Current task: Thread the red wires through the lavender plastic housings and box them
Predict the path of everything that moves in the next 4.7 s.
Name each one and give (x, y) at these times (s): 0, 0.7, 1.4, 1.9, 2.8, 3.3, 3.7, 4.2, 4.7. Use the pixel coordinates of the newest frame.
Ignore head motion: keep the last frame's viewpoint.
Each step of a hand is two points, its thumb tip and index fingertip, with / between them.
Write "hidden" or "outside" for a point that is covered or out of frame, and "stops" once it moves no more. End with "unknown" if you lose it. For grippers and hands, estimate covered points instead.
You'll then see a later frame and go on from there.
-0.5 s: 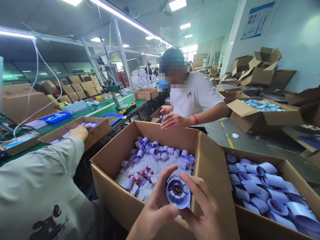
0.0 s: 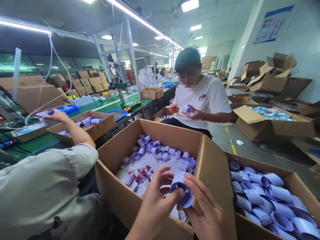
lavender plastic housing with wired insert: (182, 190) (183, 192) (186, 189) (191, 184) hidden hidden hidden hidden hidden
lavender plastic housing: hidden hidden hidden hidden hidden hidden (183, 165) (179, 148) (185, 158)
red-wired round component: hidden hidden hidden hidden hidden (169, 184) (171, 176) (176, 161) (186, 176)
left hand: (183, 190)/(171, 171) (176, 195)/(180, 170) (182, 193)/(178, 185) (186, 191)/(186, 178) (160, 206)/(164, 208) (176, 175)/(174, 180) (187, 161)/(185, 164) (178, 147)/(174, 154) (180, 162)/(181, 162)
right hand: (186, 197)/(181, 182) (188, 199)/(182, 185) (192, 199)/(187, 183) (194, 193)/(190, 177) (193, 173)/(189, 171) (194, 173)/(190, 173) (195, 170)/(191, 171) (180, 168)/(178, 165) (184, 174)/(182, 173)

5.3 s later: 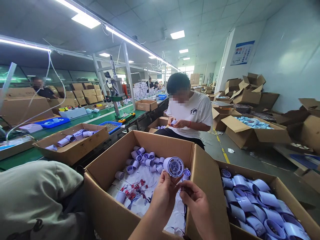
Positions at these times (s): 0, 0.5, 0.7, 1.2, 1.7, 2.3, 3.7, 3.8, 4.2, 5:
lavender plastic housing: (174, 167) (169, 163) (170, 166) (153, 166) (162, 180) (163, 181) (171, 206) (172, 206) (172, 209) (182, 196)
red-wired round component: (184, 189) (184, 191) (181, 193) (185, 194) (186, 202) (182, 200) hidden hidden hidden hidden
left hand: (169, 168)/(171, 171) (164, 166)/(164, 170) (162, 166)/(165, 170) (158, 165)/(150, 167) (167, 186)/(165, 169) (169, 195)/(163, 171) (176, 231)/(184, 194) (176, 232)/(185, 195) (176, 236)/(185, 200) (169, 202)/(169, 177)
right hand: (179, 190)/(179, 186) (187, 187)/(185, 191) (184, 190)/(182, 195) (189, 192)/(182, 192) (189, 202)/(183, 198) (184, 197)/(178, 197) (177, 204)/(174, 203) (178, 204)/(174, 204) (183, 204)/(173, 213) (180, 206)/(184, 184)

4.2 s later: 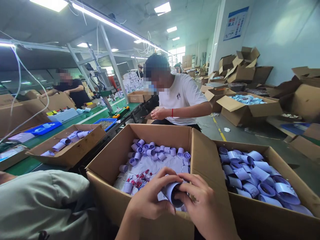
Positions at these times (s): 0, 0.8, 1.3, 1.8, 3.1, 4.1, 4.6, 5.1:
lavender plastic housing: (174, 193) (181, 180) (183, 176) (188, 176) (199, 174) (204, 183) hidden hidden
left hand: (179, 216)/(185, 183) (169, 187)/(168, 164) (183, 178)/(178, 169) (185, 181)/(185, 175) (198, 175)/(195, 167) (198, 179)/(189, 173) (165, 158)/(164, 155) (166, 163)/(163, 160)
right hand: (183, 186)/(175, 196) (181, 189)/(182, 168) (183, 186)/(185, 170) (188, 184)/(190, 167) (196, 181)/(198, 165) (205, 185)/(202, 171) (177, 172)/(174, 169) (175, 169)/(172, 171)

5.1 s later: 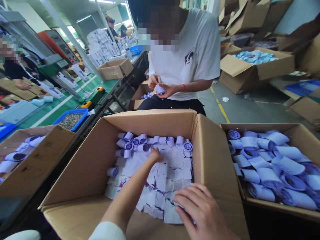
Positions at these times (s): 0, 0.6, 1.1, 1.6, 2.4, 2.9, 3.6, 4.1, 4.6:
lavender plastic housing: (157, 154) (156, 176) outside outside outside outside outside hidden hidden
red-wired round component: hidden hidden (170, 235) outside hidden hidden outside hidden hidden
left hand: (162, 157)/(159, 153) (165, 164)/(162, 163) outside/(166, 220) outside outside/(147, 236) outside outside unknown
right hand: (178, 200)/(173, 203) (180, 201)/(174, 205) (174, 232)/(166, 194) outside unknown

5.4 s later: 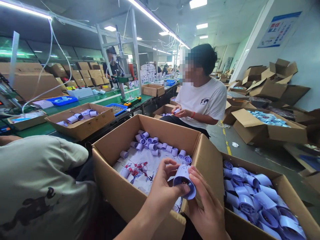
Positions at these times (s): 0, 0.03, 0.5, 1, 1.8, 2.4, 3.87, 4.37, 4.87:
lavender plastic housing: (185, 181) (184, 182) (186, 182) (186, 183) (189, 178) (192, 177) hidden hidden hidden
left hand: (189, 189)/(174, 166) (190, 188)/(175, 167) (191, 187)/(176, 175) (190, 187)/(179, 175) (189, 185)/(181, 172) (188, 186)/(186, 172) (173, 164)/(172, 162) (153, 149)/(154, 148) (148, 169)/(146, 168)

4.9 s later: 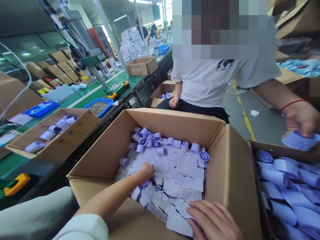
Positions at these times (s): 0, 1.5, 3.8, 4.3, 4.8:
left hand: (155, 176)/(153, 176) outside outside outside outside

